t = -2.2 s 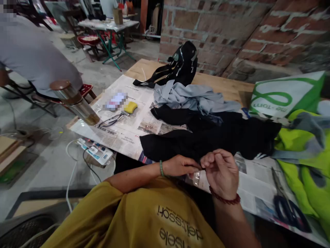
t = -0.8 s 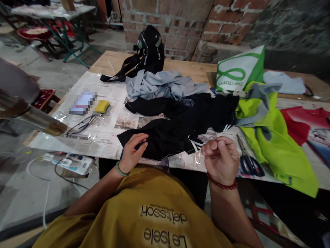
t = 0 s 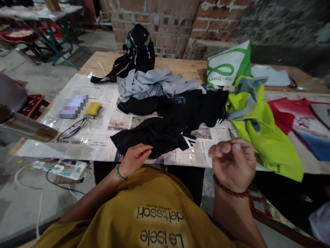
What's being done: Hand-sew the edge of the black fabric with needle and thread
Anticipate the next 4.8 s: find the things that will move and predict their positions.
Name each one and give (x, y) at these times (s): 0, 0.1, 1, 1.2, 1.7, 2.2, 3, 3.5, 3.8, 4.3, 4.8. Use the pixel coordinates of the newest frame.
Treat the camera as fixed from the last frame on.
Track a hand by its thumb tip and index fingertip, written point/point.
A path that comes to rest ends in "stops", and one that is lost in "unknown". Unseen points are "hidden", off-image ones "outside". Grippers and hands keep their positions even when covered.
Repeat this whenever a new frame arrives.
sewing needle with white thread: (210, 149) (198, 148) (186, 147) (184, 147) (196, 144) (211, 139) (223, 136) (215, 137) (228, 122) (212, 130) (151, 152)
left hand: (151, 152)/(154, 149) (154, 152)/(158, 150) (185, 159)/(187, 154) (183, 159)/(182, 161) (169, 156)/(168, 159) (161, 155)/(161, 158) (141, 155)/(143, 146) (149, 160)/(152, 152) (157, 141)/(156, 141) (156, 140)/(155, 141) (147, 145)/(147, 146)
right hand: (237, 145)/(235, 143) (221, 144)/(219, 142) (190, 147)/(191, 146) (192, 146)/(192, 145) (214, 136)/(215, 136) (233, 133)/(235, 135) (245, 131)/(250, 131) (237, 131)/(239, 132) (253, 114)/(259, 116) (224, 123)/(227, 126) (154, 154)/(150, 154)

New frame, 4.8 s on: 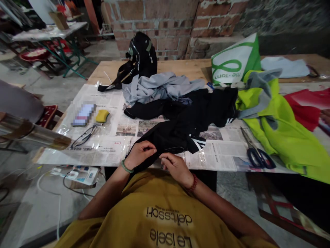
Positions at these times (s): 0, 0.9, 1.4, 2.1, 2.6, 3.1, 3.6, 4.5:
sewing needle with white thread: (160, 157) (162, 156) (162, 156) (161, 156) (160, 149) (161, 153) (161, 151) (165, 150)
left hand: (156, 150)/(155, 150) (159, 152)/(160, 152) (160, 155)/(163, 156) (159, 157)/(162, 156) (157, 157)/(161, 152) (157, 158)/(162, 154) (158, 157)/(161, 154) (164, 162)/(165, 158)
right hand: (163, 159)/(159, 159) (165, 157)/(163, 160) (164, 158)/(163, 162) (165, 158)/(164, 156) (177, 155)/(174, 153) (162, 154)/(159, 153) (164, 150)/(164, 148) (166, 149)/(165, 147)

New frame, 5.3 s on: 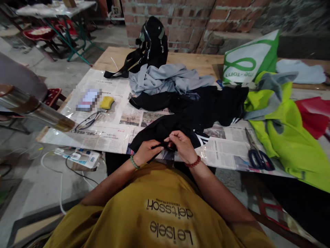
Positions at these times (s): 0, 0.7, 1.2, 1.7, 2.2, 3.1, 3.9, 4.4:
sewing needle with white thread: (168, 138) (170, 130) (185, 111) (205, 99) (163, 136) (164, 144) (163, 144) (161, 145)
right hand: (170, 135)/(170, 136) (175, 123)/(174, 124) (190, 108)/(187, 106) (212, 94)/(207, 91) (169, 137)/(161, 137) (165, 141)/(161, 134) (161, 139)/(165, 145) (161, 139)/(161, 145)

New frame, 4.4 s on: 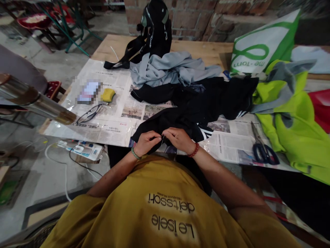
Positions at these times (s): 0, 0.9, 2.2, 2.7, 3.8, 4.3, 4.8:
sewing needle with white thread: (163, 138) (178, 138) (163, 138) (164, 141) (174, 133) (186, 117) (210, 107)
right hand: (164, 132)/(164, 138) (179, 138)/(179, 138) (164, 145)/(163, 140) (165, 142)/(164, 142) (176, 132)/(176, 132) (189, 117)/(188, 117) (222, 104)/(221, 104)

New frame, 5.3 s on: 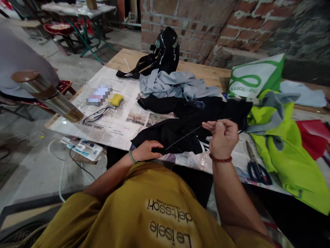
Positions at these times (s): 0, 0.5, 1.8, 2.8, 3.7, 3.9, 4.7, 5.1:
black garment with white stripes: (183, 130) (184, 129) (188, 126) stops
sewing needle with white thread: (210, 124) (173, 151) (165, 147) (165, 148) (167, 148) (167, 149) (166, 143) (179, 137)
left hand: (161, 155)/(164, 149) (155, 146)/(157, 147) (159, 143)/(160, 140) (161, 145)/(163, 145) (164, 148)/(167, 149) (165, 149)/(168, 150) (163, 149)/(168, 148) (165, 148)/(168, 145)
right hand: (220, 122)/(219, 122) (176, 151)/(174, 150) (167, 150)/(163, 152) (167, 151)/(164, 152) (167, 152)/(164, 153) (168, 152)/(165, 154) (168, 148)/(169, 148) (183, 141)/(181, 136)

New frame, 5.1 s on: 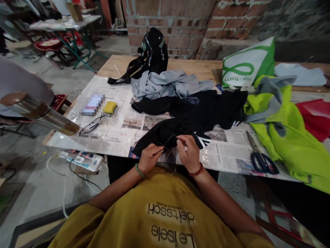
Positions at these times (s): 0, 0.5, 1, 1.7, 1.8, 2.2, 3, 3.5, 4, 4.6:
sewing needle with white thread: (174, 138) (166, 148) (167, 148) (165, 148) (164, 147) (167, 145) (172, 137) (190, 113) (167, 136) (162, 146)
right hand: (179, 141)/(176, 137) (171, 146)/(168, 140) (168, 151)/(167, 141) (166, 146)/(165, 147) (165, 147)/(164, 147) (170, 141)/(170, 143) (176, 130)/(177, 131) (200, 108)/(201, 110) (169, 135)/(165, 136) (166, 145)/(160, 148)

